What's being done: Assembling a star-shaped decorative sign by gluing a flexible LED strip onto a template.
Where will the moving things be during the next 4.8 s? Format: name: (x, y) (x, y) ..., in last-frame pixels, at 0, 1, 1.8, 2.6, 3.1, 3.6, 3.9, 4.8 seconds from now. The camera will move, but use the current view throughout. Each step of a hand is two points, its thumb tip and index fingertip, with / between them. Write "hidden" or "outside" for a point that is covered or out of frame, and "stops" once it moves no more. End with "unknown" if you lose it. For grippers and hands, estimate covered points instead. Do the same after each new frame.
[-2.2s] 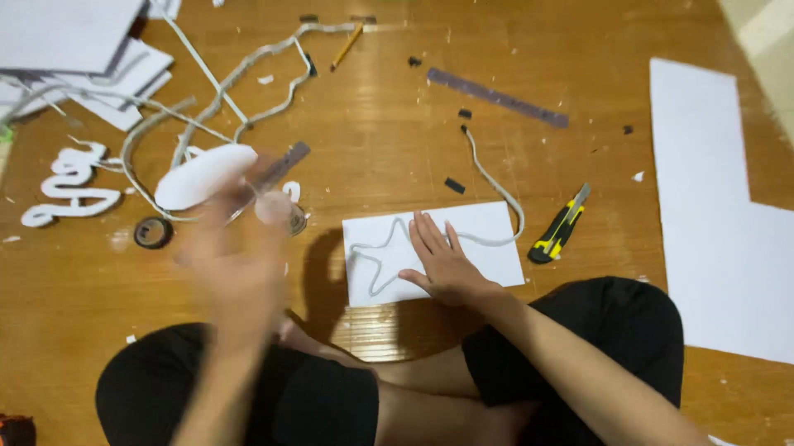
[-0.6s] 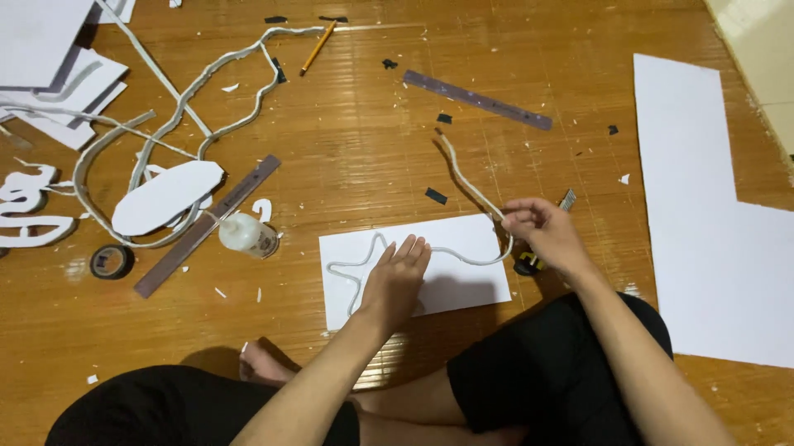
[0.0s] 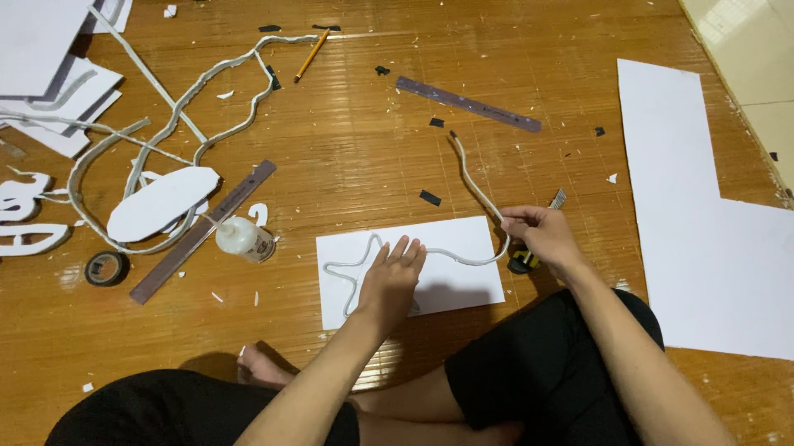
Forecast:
left hand: (410, 285)/(422, 250) (422, 260)/(420, 251) (421, 250)/(417, 264) (420, 255)/(422, 264) (426, 253)/(426, 261) (425, 255)/(424, 257) (423, 267)/(421, 250) (424, 269)/(422, 249)
right hand: (501, 227)/(501, 214) (503, 230)/(499, 215) (455, 259)/(462, 258) (448, 241)/(454, 245) (447, 235)/(452, 245) (453, 243)/(455, 243) (449, 244)/(449, 241) (435, 238)/(436, 239)

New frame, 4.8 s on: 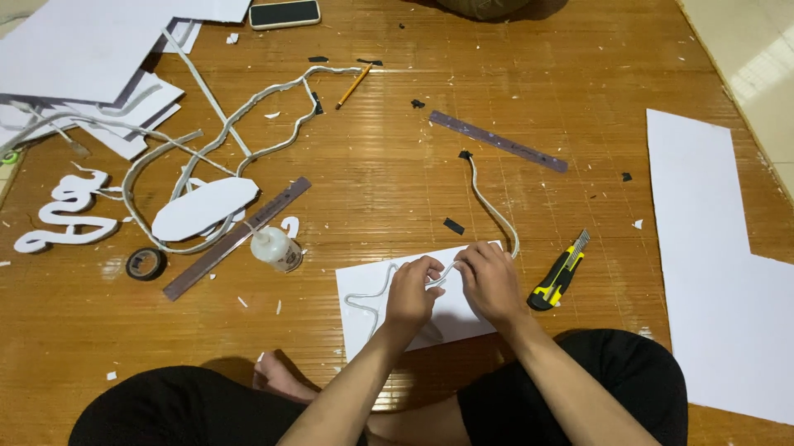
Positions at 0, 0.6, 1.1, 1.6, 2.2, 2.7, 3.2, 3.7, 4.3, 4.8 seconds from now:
white rectangular template board: (432, 301) (432, 301) (432, 301) (432, 301) (425, 293) (428, 293) (424, 298) (424, 298) (419, 307) (418, 312)
star-shaped flexible LED strip: (445, 274) (444, 276) (428, 286) (428, 286) (424, 287) (427, 283) (430, 280) (432, 283) (434, 283) (438, 277)
left hand: (442, 294)/(441, 273) (441, 290)/(442, 279) (419, 280)/(423, 287) (418, 279)/(424, 286) (412, 276)/(416, 287) (414, 279)/(416, 284) (426, 307)/(420, 276) (417, 313)/(411, 282) (421, 304)/(416, 292) (424, 303)/(428, 291)
right hand: (455, 264)/(456, 266) (460, 272)/(457, 275) (439, 286)/(437, 293) (436, 285)/(436, 292) (432, 291)/(425, 265) (439, 292)/(432, 265) (453, 300)/(440, 269) (492, 288)/(488, 256) (480, 287)/(476, 283) (465, 272)/(467, 269)

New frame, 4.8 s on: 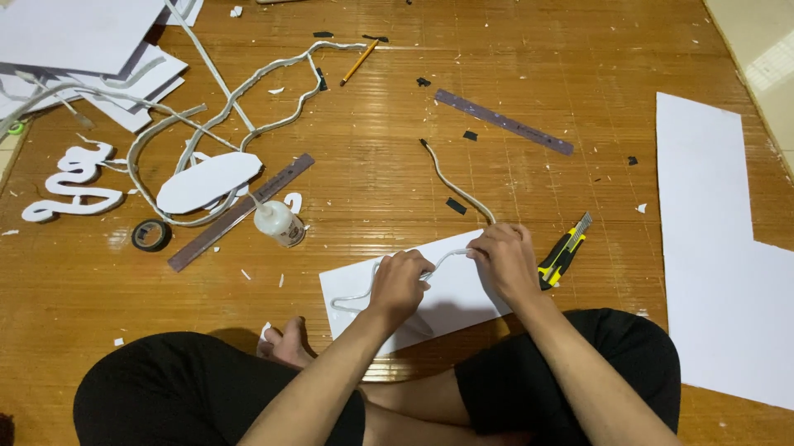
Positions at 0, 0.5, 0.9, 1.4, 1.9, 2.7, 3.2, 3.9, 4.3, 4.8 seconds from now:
star-shaped flexible LED strip: (440, 259) (437, 249) (436, 244) (428, 246) (426, 249) (426, 249) (426, 249) (427, 250) (427, 256) (429, 272)
left hand: (425, 284)/(430, 273) (427, 289)/(431, 258) (429, 294)/(431, 254) (426, 292)/(421, 252) (425, 285)/(425, 267) (422, 272)/(424, 269) (419, 268)/(422, 269) (421, 271)/(423, 270) (420, 294)/(418, 276) (262, 283)/(232, 236)
right hand: (467, 255)/(470, 252) (455, 252)/(455, 251) (444, 243)/(445, 243) (436, 249)/(436, 247) (441, 249)/(440, 244) (450, 250)/(442, 252) (452, 252)/(440, 249) (452, 255)/(443, 249) (459, 259)/(450, 253) (476, 268)/(462, 262)

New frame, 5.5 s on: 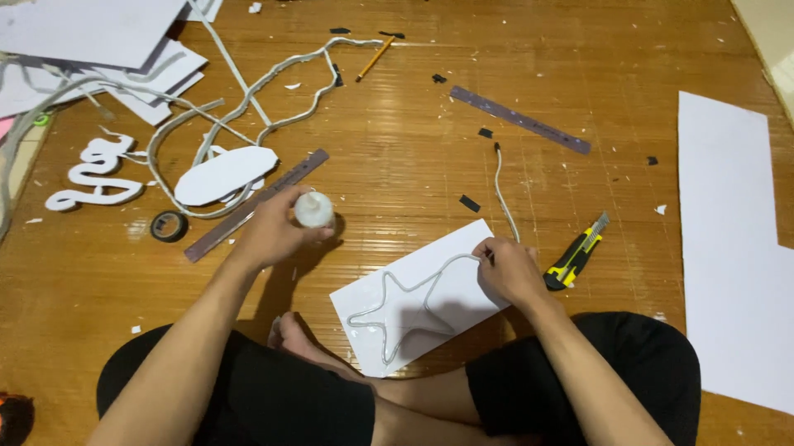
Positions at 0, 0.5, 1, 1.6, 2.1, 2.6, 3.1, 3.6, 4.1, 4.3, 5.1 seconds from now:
glue bottle with nozzle: (314, 212) (391, 250) (393, 258) (396, 258) (398, 258) (401, 251) (403, 253) (403, 253) (411, 255) (412, 256) (406, 244)
left hand: (329, 241)/(317, 203) (393, 270)/(395, 232) (389, 275)/(398, 239) (388, 272)/(402, 240) (392, 274)/(404, 240) (395, 268)/(405, 234) (395, 271)/(403, 237) (396, 269)/(403, 237) (404, 270)/(412, 237) (404, 274)/(413, 241) (409, 261)/(405, 226)

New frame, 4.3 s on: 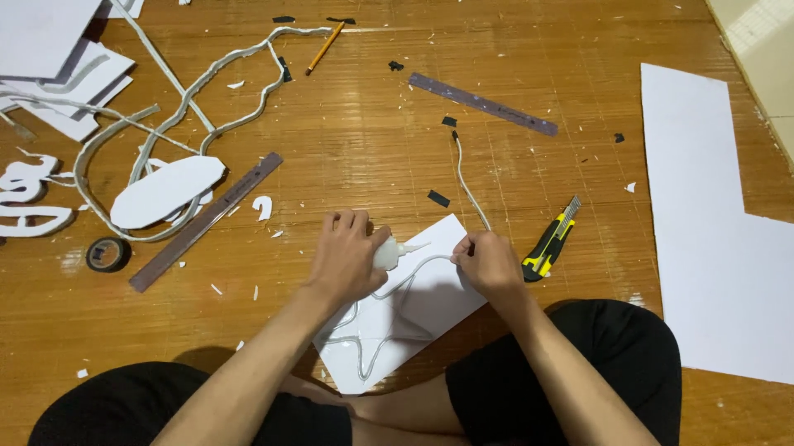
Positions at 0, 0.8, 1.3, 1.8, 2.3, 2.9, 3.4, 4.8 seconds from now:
white rectangular template board: (404, 305) (404, 305) (404, 305) (404, 305) (383, 287) (375, 287) (380, 291) (380, 291)
star-shaped flexible LED strip: (414, 273) (413, 273) (411, 269) (411, 268) (407, 265) (404, 263) (406, 263) (421, 251)
glue bottle with nozzle: (385, 253) (373, 242) (297, 194) stops
left hand: (378, 272)/(384, 236) (381, 259)/(374, 222) (326, 207)/(289, 177) (404, 283)/(385, 262) (386, 270)/(395, 265) (385, 272)/(393, 272) (385, 275)/(394, 274) (413, 260)/(419, 258)
right hand: (458, 260)/(454, 261) (458, 259)/(454, 261) (457, 254)/(450, 258) (454, 256)/(448, 260) (451, 263)/(449, 269) (436, 243)/(439, 244) (434, 238)/(438, 241) (441, 248)/(434, 248)

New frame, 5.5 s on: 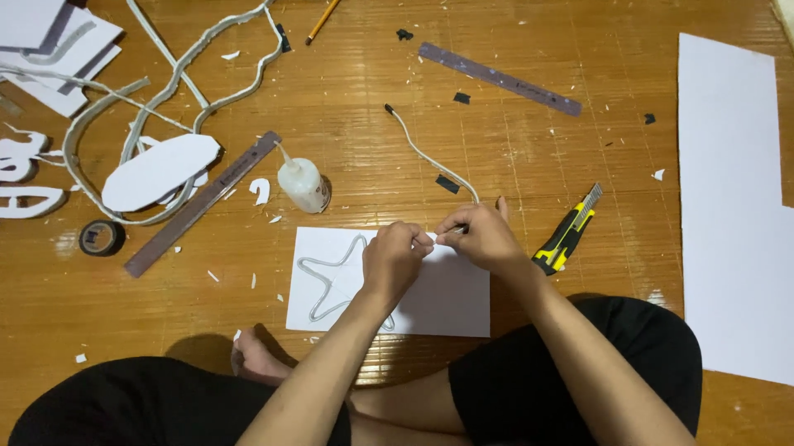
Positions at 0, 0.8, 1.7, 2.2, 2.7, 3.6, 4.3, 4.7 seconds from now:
left hand: (425, 252)/(431, 250) (421, 247)/(434, 245) (423, 250)/(428, 244) (420, 245)/(425, 236) (427, 248)/(429, 241) (426, 236)/(427, 241) (418, 219)/(421, 235) (428, 231)/(424, 231)
right hand: (439, 241)/(440, 237) (455, 220)/(449, 216) (455, 228)/(451, 231) (453, 227)/(448, 229) (458, 230)/(452, 233) (472, 225)/(463, 227) (467, 224)/(457, 221) (465, 226)/(456, 221)

